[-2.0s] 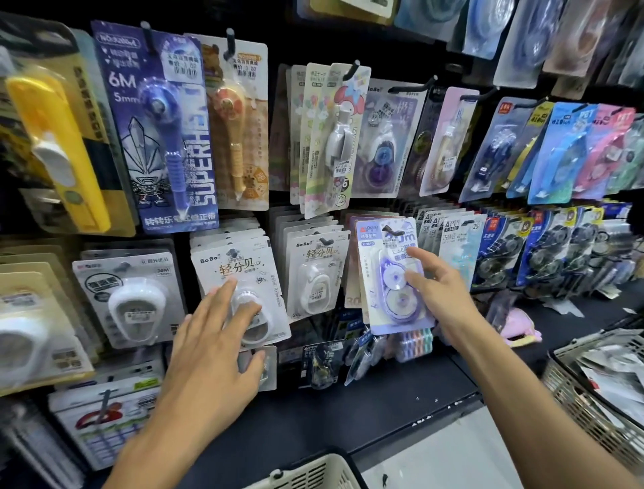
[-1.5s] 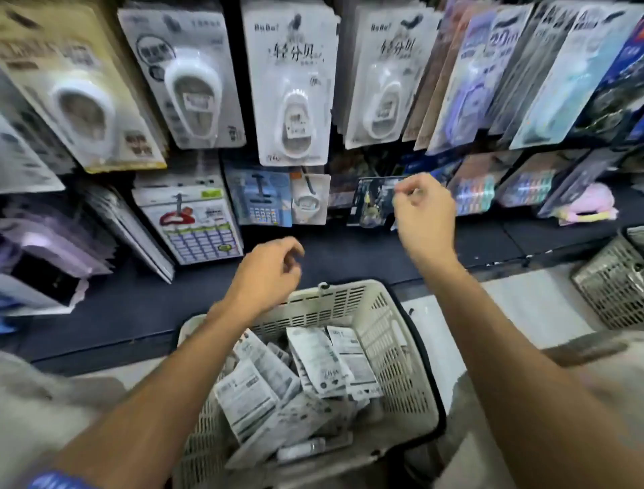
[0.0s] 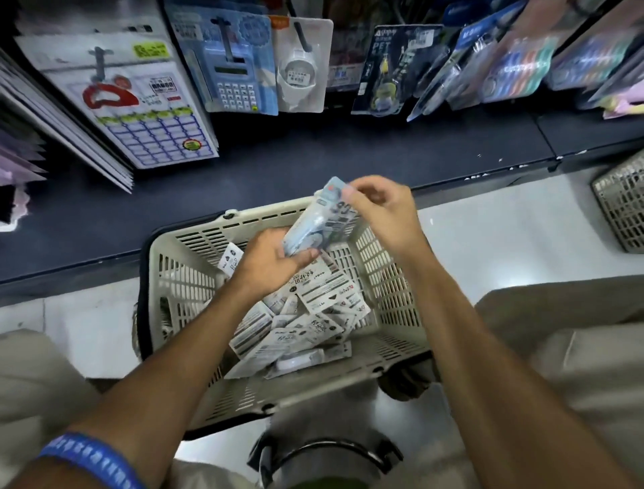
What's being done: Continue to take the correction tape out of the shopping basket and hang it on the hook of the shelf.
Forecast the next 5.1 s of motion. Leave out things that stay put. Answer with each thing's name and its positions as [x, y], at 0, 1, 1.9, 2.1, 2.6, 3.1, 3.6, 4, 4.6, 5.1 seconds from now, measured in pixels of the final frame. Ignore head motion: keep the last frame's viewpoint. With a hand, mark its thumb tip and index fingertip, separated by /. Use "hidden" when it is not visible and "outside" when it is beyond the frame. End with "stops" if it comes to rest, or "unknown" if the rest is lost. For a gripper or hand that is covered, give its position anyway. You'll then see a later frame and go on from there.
light blue correction tape pack: [318, 220] [282, 224] [342, 182] [350, 152] outside outside outside hidden hidden hidden
purple 30m correction tape pack: hidden hidden [386, 201] [375, 195] [330, 57] hidden hidden hidden outside outside
teal 30m correction tape pack: hidden hidden hidden hidden [275, 85] outside outside outside outside outside
left hand: [316, 254]/[305, 257] [280, 255]/[272, 253] [358, 263]/[345, 170] [377, 246]/[344, 163] [376, 155]/[350, 103] outside outside outside unknown
right hand: [346, 195]/[345, 199] [326, 288]/[323, 279] [409, 174]/[402, 159] [408, 163]/[396, 150] outside/[424, 29] outside outside outside outside outside

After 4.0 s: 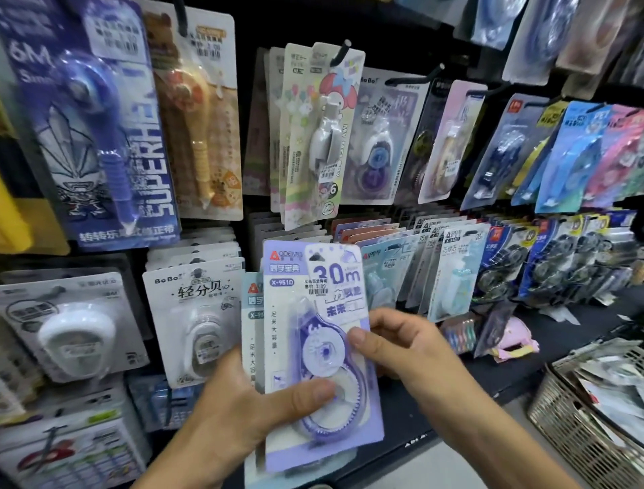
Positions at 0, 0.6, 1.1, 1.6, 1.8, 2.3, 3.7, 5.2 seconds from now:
purple 30m correction tape pack: [320, 353] [425, 317] [418, 312] [419, 308] [424, 308] [376, 272] [362, 285] hidden
teal 30m correction tape pack: [254, 348] [291, 365] [291, 367] [295, 374] [296, 376] [289, 370] [426, 313] hidden
teal 30m correction tape pack: hidden hidden [279, 248] [284, 249] [288, 250] [280, 250] [279, 321] [371, 276]
left hand: [344, 417]/[330, 330] [314, 390]/[296, 321] [312, 387]/[298, 320] [309, 388]/[299, 325] [314, 389]/[300, 325] [317, 373]/[293, 318] [294, 349]/[286, 305] [245, 371]/[242, 318]
right hand: [340, 343]/[345, 338] [447, 291]/[448, 298] [442, 287]/[430, 285] [441, 291]/[427, 283] [427, 294]/[428, 281] [362, 289]/[362, 277] [431, 297]/[425, 270] [369, 292]/[366, 257]

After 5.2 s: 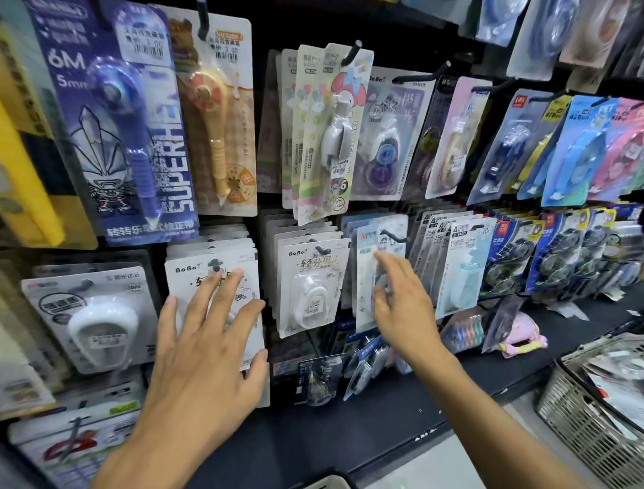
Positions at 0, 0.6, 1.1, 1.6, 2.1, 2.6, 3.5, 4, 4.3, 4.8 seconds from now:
teal 30m correction tape pack: [378, 270] [361, 260] stops
left hand: [259, 361]/[255, 311] [240, 419]/[246, 382] outside outside outside outside outside outside outside outside
right hand: [377, 285]/[374, 252] [363, 340]/[359, 324] outside outside outside outside outside outside outside outside

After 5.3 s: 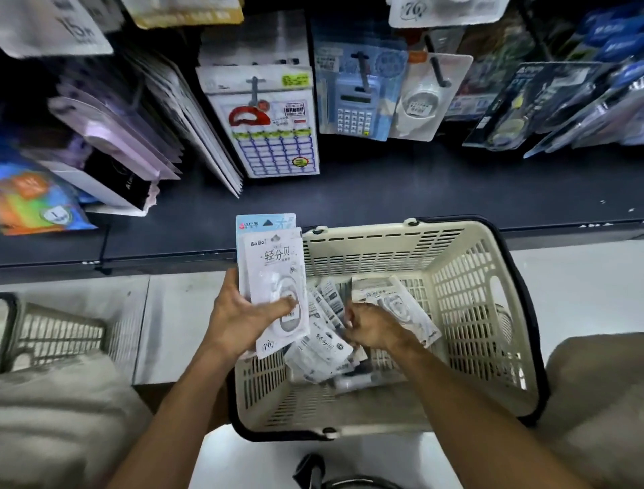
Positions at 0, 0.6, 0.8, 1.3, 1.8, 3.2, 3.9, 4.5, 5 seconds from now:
light blue PET correction tape pack: [266, 224] [258, 208] [260, 189] outside hidden outside outside outside hidden
white BoBo correction tape pack: [278, 294] [274, 281] [275, 273] [376, 125] hidden outside outside outside outside
left hand: [292, 305]/[262, 272] [290, 288]/[262, 256] [298, 281]/[264, 239] [399, 186]/[345, 93] outside [636, 105]/outside outside outside outside
right hand: [334, 333]/[338, 316] [344, 330]/[338, 333] [357, 316]/[349, 313] [596, 110]/[626, 128] outside outside outside outside outside

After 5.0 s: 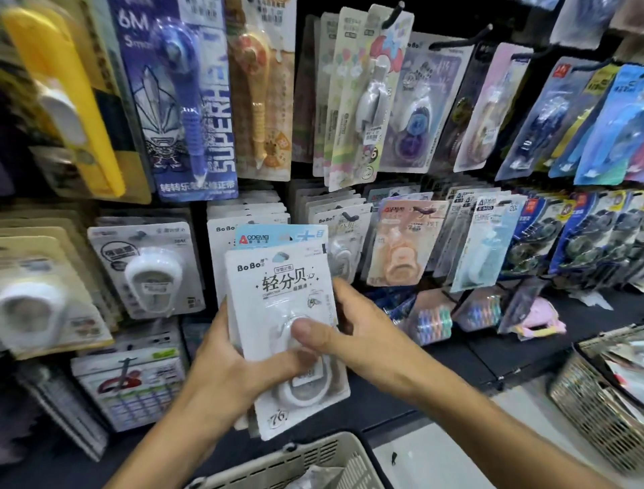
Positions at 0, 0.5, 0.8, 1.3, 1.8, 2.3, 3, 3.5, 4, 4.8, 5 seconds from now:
light blue PET correction tape pack: [280, 237] [287, 226] [185, 174] [190, 195] [302, 231] [249, 222] [241, 290] [249, 292] [387, 269] [442, 277] [443, 275]
white BoBo correction tape pack: [290, 338] [394, 279] [348, 297] [358, 278] [343, 237] hidden hidden hidden hidden hidden hidden
white BoBo correction tape pack: hidden [287, 339] [194, 302] [176, 325] [288, 306] [363, 283] hidden hidden hidden hidden hidden
white BoBo correction tape pack: hidden [297, 432] [291, 422] [281, 406] [273, 391] [265, 338] [350, 283] [368, 282] [345, 270] stops
left hand: [312, 376]/[286, 300] [311, 366]/[285, 291] [230, 325]/[173, 252] [213, 354]/[166, 277] [280, 350]/[262, 281] [265, 337]/[244, 278] [234, 296]/[226, 262] [239, 305]/[232, 269] [276, 297]/[267, 251] [276, 319]/[272, 271] [274, 323]/[273, 270]
right hand: [297, 315]/[300, 290] [398, 264]/[398, 230] [340, 280]/[349, 248] [358, 260]/[361, 244] [323, 297]/[327, 266] [378, 278]/[383, 263] [355, 289]/[377, 241] [376, 278]/[371, 256] [421, 275]/[426, 237] [474, 274]/[461, 248] [477, 273]/[465, 246]

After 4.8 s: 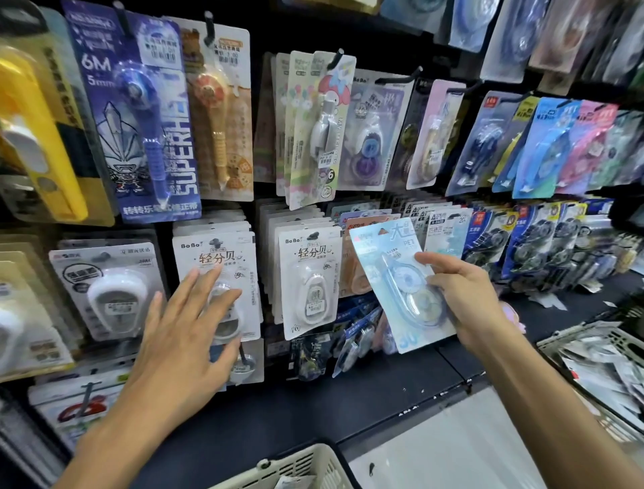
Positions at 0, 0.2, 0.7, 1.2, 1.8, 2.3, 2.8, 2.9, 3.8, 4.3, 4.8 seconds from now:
light blue PET correction tape pack: [404, 285] [405, 284] [373, 250] stops
white BoBo correction tape pack: hidden hidden hidden outside outside outside outside outside [225, 385] [237, 364] [230, 384]
purple 30m correction tape pack: hidden hidden hidden hidden hidden hidden outside outside [360, 354] [344, 375] [304, 398]
green correction tape pack: hidden hidden hidden hidden hidden hidden hidden outside [302, 351] [286, 373] hidden
left hand: [242, 332]/[239, 286] [241, 336]/[240, 285] [236, 332]/[239, 300] outside outside outside outside outside [231, 376]/[235, 352] [248, 352]/[262, 363] [264, 366]/[269, 364]
right hand: [428, 281]/[415, 258] [430, 280]/[418, 256] [396, 284]/[393, 262] outside outside outside outside [280, 466]/[256, 477] [362, 305]/[346, 288] [349, 321]/[334, 298] [311, 334]/[304, 316]

